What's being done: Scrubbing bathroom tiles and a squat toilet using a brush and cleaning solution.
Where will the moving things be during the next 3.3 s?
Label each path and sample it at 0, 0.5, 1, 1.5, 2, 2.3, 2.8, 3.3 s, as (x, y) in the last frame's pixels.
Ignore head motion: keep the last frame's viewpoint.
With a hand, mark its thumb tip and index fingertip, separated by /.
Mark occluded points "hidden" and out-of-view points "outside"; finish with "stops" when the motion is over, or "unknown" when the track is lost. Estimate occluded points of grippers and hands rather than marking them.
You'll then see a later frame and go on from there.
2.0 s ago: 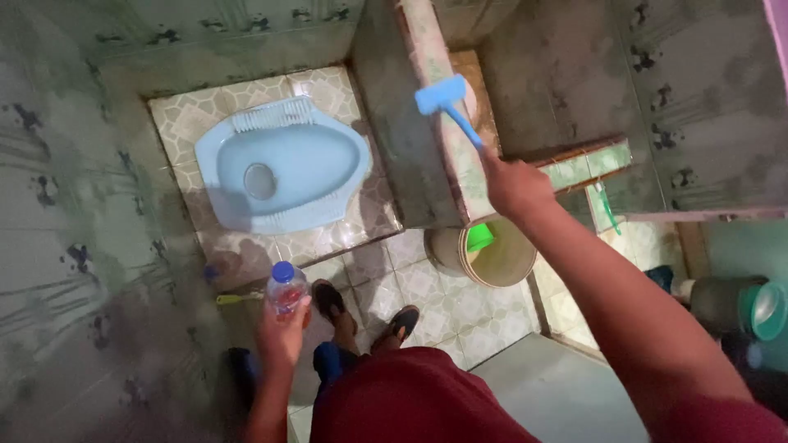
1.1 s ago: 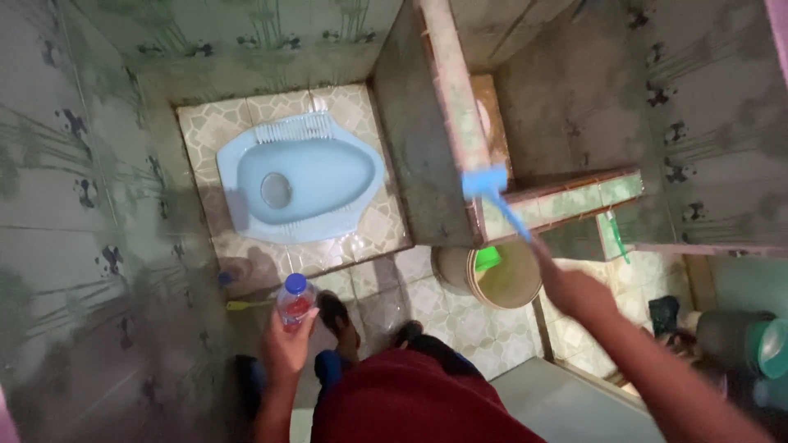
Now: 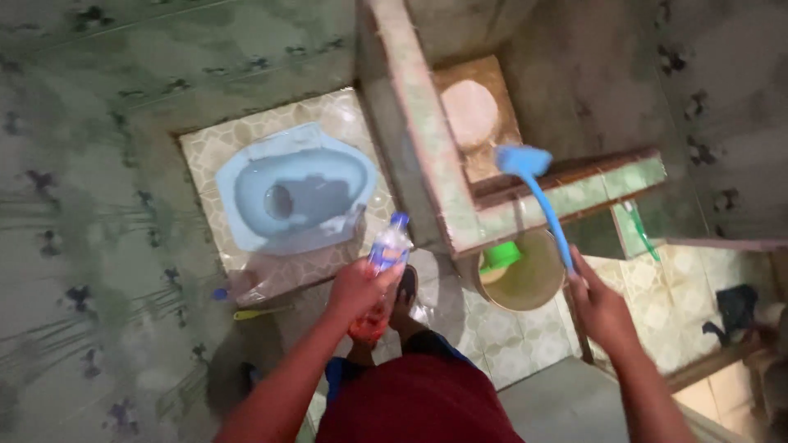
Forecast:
blue long-handled scrub brush: (544, 204) (603, 236) (594, 237) (593, 243) (597, 306) (582, 364) (553, 378) (546, 383)
plastic bottle of red cleaning solution with blue cap: (383, 273) (449, 208) (460, 237) (453, 204) (391, 265) (340, 282) (283, 307) (263, 330)
left hand: (402, 268)/(382, 284) (454, 186)/(456, 209) (465, 217)/(465, 236) (459, 184)/(460, 200) (404, 260)/(401, 260) (355, 294)/(339, 274) (299, 315)/(288, 304) (274, 336)/(265, 334)
right hand: (575, 277)/(574, 249) (618, 316)/(618, 294) (612, 313)/(613, 294) (614, 324)/(615, 306) (593, 382)/(579, 401) (571, 418)/(556, 429) (537, 409)/(531, 409) (530, 415)/(520, 419)

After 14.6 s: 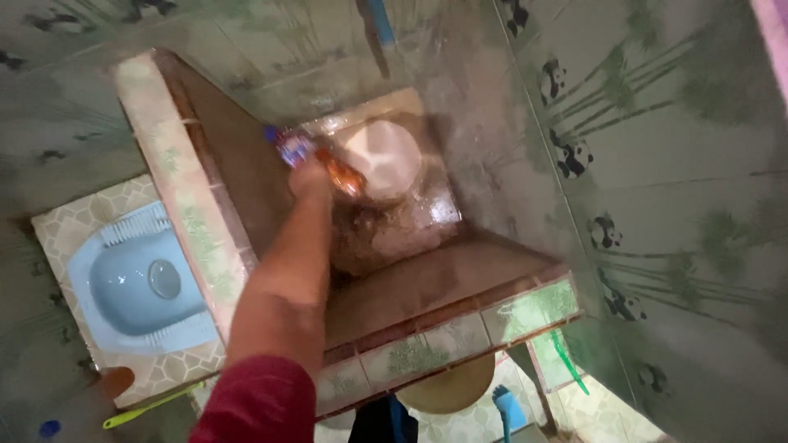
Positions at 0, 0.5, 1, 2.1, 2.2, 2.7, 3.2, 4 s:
blue long-handled scrub brush: hidden hidden hidden (549, 408) (528, 420) (579, 427) outside outside
plastic bottle of red cleaning solution with blue cap: (315, 160) (348, 204) (292, 237) outside outside outside outside outside
left hand: (321, 171)/(318, 169) (353, 185)/(367, 191) (293, 236)/(290, 215) outside outside outside outside outside

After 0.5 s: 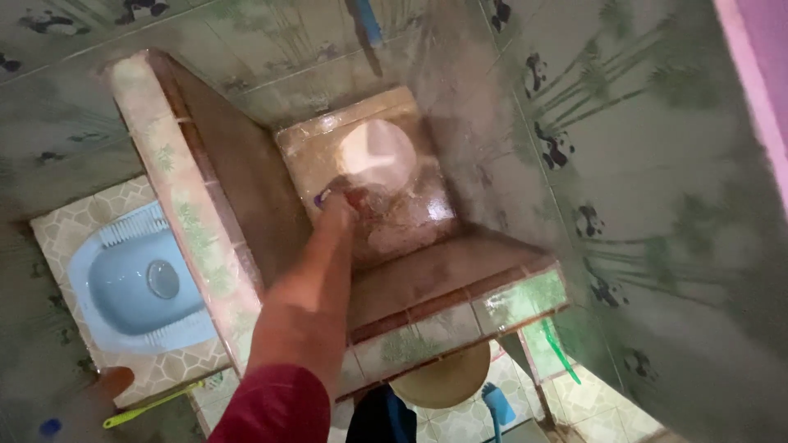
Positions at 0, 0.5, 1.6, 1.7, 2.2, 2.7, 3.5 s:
blue long-handled scrub brush: hidden hidden (546, 396) (524, 407) (568, 400) outside (384, 423)
plastic bottle of red cleaning solution with blue cap: (343, 198) (285, 217) outside outside outside outside outside
left hand: (349, 179)/(362, 185) (285, 213)/(283, 196) outside outside outside outside outside

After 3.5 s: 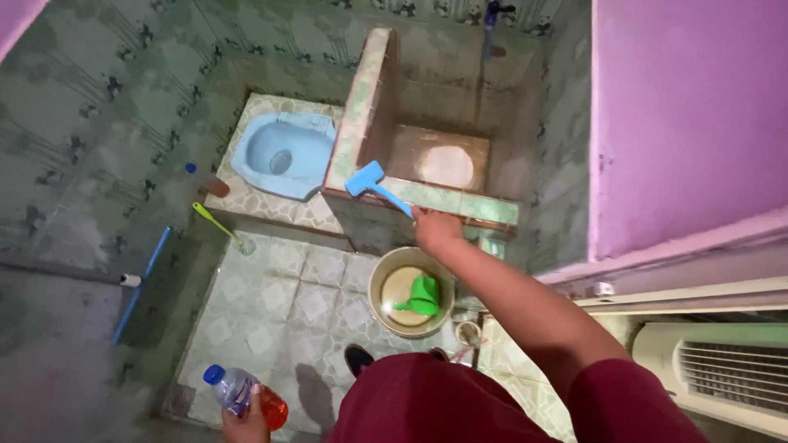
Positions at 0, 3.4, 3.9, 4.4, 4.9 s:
blue long-handled scrub brush: (382, 192) hidden hidden (311, 331) (284, 297)
plastic bottle of red cleaning solution with blue cap: (246, 396) hidden hidden (301, 344) (309, 333)
right hand: (416, 225)/(415, 210) (759, 384)/(785, 385) (591, 384)/(586, 377) (412, 356)/(392, 346) (379, 347)/(359, 323)

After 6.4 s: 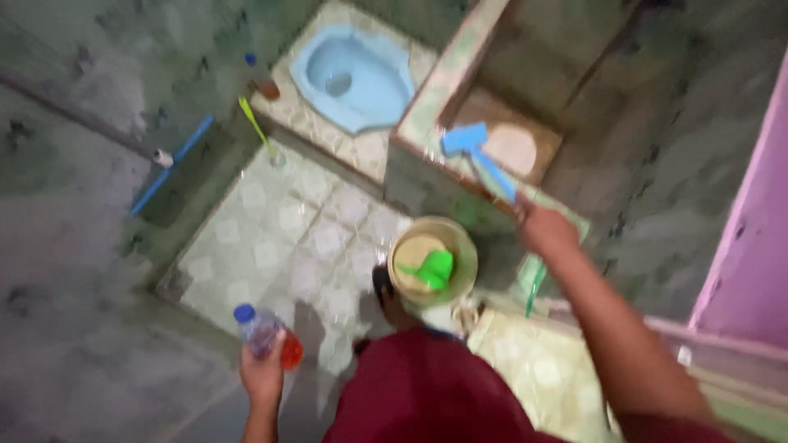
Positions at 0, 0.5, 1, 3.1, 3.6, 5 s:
blue long-handled scrub brush: (484, 161) (482, 176) (484, 180) hidden (344, 253) (361, 254)
plastic bottle of red cleaning solution with blue cap: (267, 337) (285, 328) (303, 319) hidden (349, 289) (416, 315)
right hand: (519, 205)/(517, 194) (497, 237)/(490, 244) (491, 242)/(490, 219) outside (612, 409)/(621, 404) (437, 288)/(419, 283)

